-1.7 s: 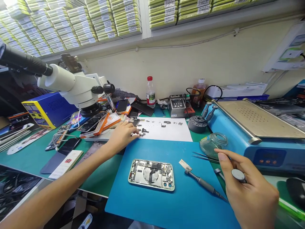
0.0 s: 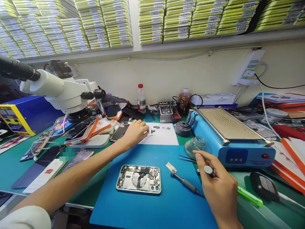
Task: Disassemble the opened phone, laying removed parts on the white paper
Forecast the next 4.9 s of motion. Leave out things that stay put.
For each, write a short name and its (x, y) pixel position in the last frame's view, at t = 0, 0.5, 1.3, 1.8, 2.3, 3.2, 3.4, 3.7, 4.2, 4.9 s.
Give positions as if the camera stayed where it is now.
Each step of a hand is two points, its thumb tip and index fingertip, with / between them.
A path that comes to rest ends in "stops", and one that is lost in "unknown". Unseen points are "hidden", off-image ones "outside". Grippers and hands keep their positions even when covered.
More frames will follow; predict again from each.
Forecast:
opened phone chassis: (139, 179) (139, 179) (139, 179) (138, 177) (136, 176) (135, 175) (135, 174) (135, 175) (135, 172) (144, 181)
gray precision screwdriver: (209, 170) (207, 170) (201, 168) (199, 193) (207, 181) (186, 167) (185, 167) (189, 167) (184, 174) (186, 172)
gray precision screwdriver: (188, 184) (188, 184) (188, 184) (184, 182) (190, 169) (163, 162) stops
left hand: (148, 133)/(148, 128) (142, 137)/(141, 132) (125, 154)/(126, 156) (126, 189)/(131, 161) (124, 188)/(129, 160) (125, 189)/(127, 157) (128, 188)/(129, 159) (128, 191)/(130, 164) (125, 199)/(126, 166) (146, 214)/(137, 169)
right hand: (195, 157)/(193, 154) (194, 157)/(191, 153) (184, 156)/(186, 153) (186, 185)/(186, 180) (192, 171)/(197, 171) (175, 161)/(187, 146) (175, 160)/(182, 148) (178, 166)/(184, 149) (174, 168)/(171, 153) (173, 166)/(177, 151)

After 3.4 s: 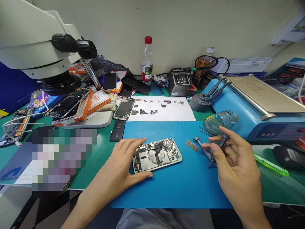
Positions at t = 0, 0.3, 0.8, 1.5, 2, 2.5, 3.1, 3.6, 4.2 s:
opened phone chassis: (157, 156) (156, 157) (157, 154) (167, 162) (165, 162) (162, 161) (161, 162) stops
gray precision screwdriver: (219, 148) (228, 148) (221, 156) (221, 153) (216, 147) (208, 150) (212, 153) stops
metal tweezers: (210, 134) (210, 134) (210, 134) (210, 134) (210, 134) (210, 134) (210, 134) (209, 134) (237, 178)
left hand: (148, 170)/(147, 140) (149, 172)/(149, 146) (147, 180)/(145, 148) (172, 192)/(160, 152) (148, 176)/(158, 147) (141, 172)/(154, 146) (146, 171)/(154, 147) (149, 170)/(150, 160) (150, 170)/(148, 168)
right hand: (210, 141)/(217, 126) (215, 148)/(225, 128) (210, 151)/(206, 134) (208, 148)/(212, 130) (211, 146)/(215, 129) (203, 149)/(200, 138) (236, 140)/(231, 141) (211, 138)/(205, 127) (216, 166)/(223, 155)

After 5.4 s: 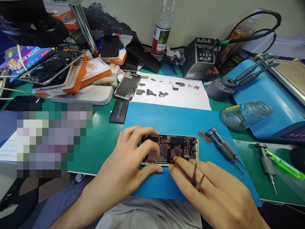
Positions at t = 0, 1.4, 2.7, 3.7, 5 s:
thin black strip part: hidden (195, 139) (215, 109) (203, 98) (195, 93)
left hand: (157, 159)/(155, 156) (163, 168)/(156, 151) (208, 105)/(200, 109) (199, 97)/(199, 90) (155, 166)/(164, 138)
right hand: (189, 184)/(171, 168) (213, 144)/(203, 143) outside (297, 155)/(274, 151) (285, 149)/(299, 131)

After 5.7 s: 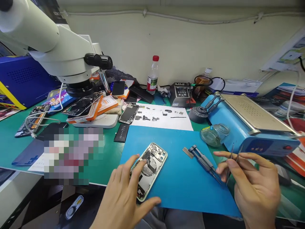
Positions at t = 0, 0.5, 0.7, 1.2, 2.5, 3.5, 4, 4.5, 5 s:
opened phone chassis: (149, 170) (177, 186) (174, 185) (160, 169) stops
metal tweezers: (233, 162) (234, 161) (230, 163) (184, 188) (170, 179) (180, 181) (178, 181) (179, 180) (177, 178)
left hand: (152, 189)/(145, 159) (168, 204)/(192, 187) (163, 192)/(175, 155) (153, 182)/(157, 170) (153, 178)/(156, 180) stops
right hand: (224, 158)/(238, 156) (225, 156)/(217, 150) (220, 155)/(215, 150) (175, 182)/(171, 181) (170, 178)/(167, 179) (173, 176)/(173, 179) (175, 178)/(172, 177) (173, 175)/(173, 176) (174, 176)/(173, 177)

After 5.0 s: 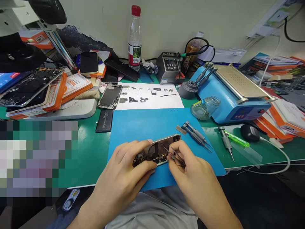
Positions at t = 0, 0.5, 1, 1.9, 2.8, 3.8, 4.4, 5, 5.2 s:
opened phone chassis: (157, 151) (157, 152) (157, 151) (156, 151) (155, 150) (145, 159) (145, 157) stops
metal tweezers: (175, 157) (174, 157) (172, 157) (177, 156) (183, 155) hidden (152, 163) stops
left hand: (149, 164)/(155, 164) (148, 164)/(156, 165) (149, 163)/(155, 164) (149, 164)/(155, 164) (148, 163)/(154, 163) (127, 159)/(134, 146) (152, 191)/(138, 147) stops
right hand: (172, 155)/(171, 157) (173, 157)/(169, 157) (172, 158)/(168, 159) (171, 153)/(174, 159) (176, 150)/(176, 151) unknown

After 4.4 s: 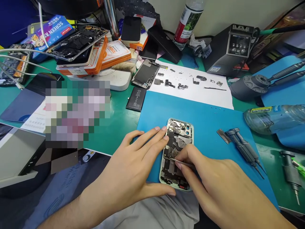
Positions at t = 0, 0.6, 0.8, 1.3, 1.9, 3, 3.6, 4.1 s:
opened phone chassis: (177, 154) (176, 154) (177, 154) (176, 154) (176, 153) (174, 156) (173, 157) (170, 159)
metal tweezers: (183, 163) (181, 163) (181, 163) (188, 163) (234, 164) (205, 155) (203, 152) (205, 154)
left hand: (178, 193)/(169, 140) (178, 193)/(168, 139) (177, 193)/(169, 140) (177, 194)/(168, 140) (167, 176)/(171, 143) (174, 175)/(183, 146) (180, 147)/(176, 147) (181, 145)/(177, 145)
right hand: (182, 161)/(182, 169) (182, 160)/(180, 169) (181, 161)/(180, 169) (181, 159)/(180, 165) (219, 155)/(210, 147) (200, 147)/(194, 151) (200, 147)/(197, 154) (201, 147)/(197, 153)

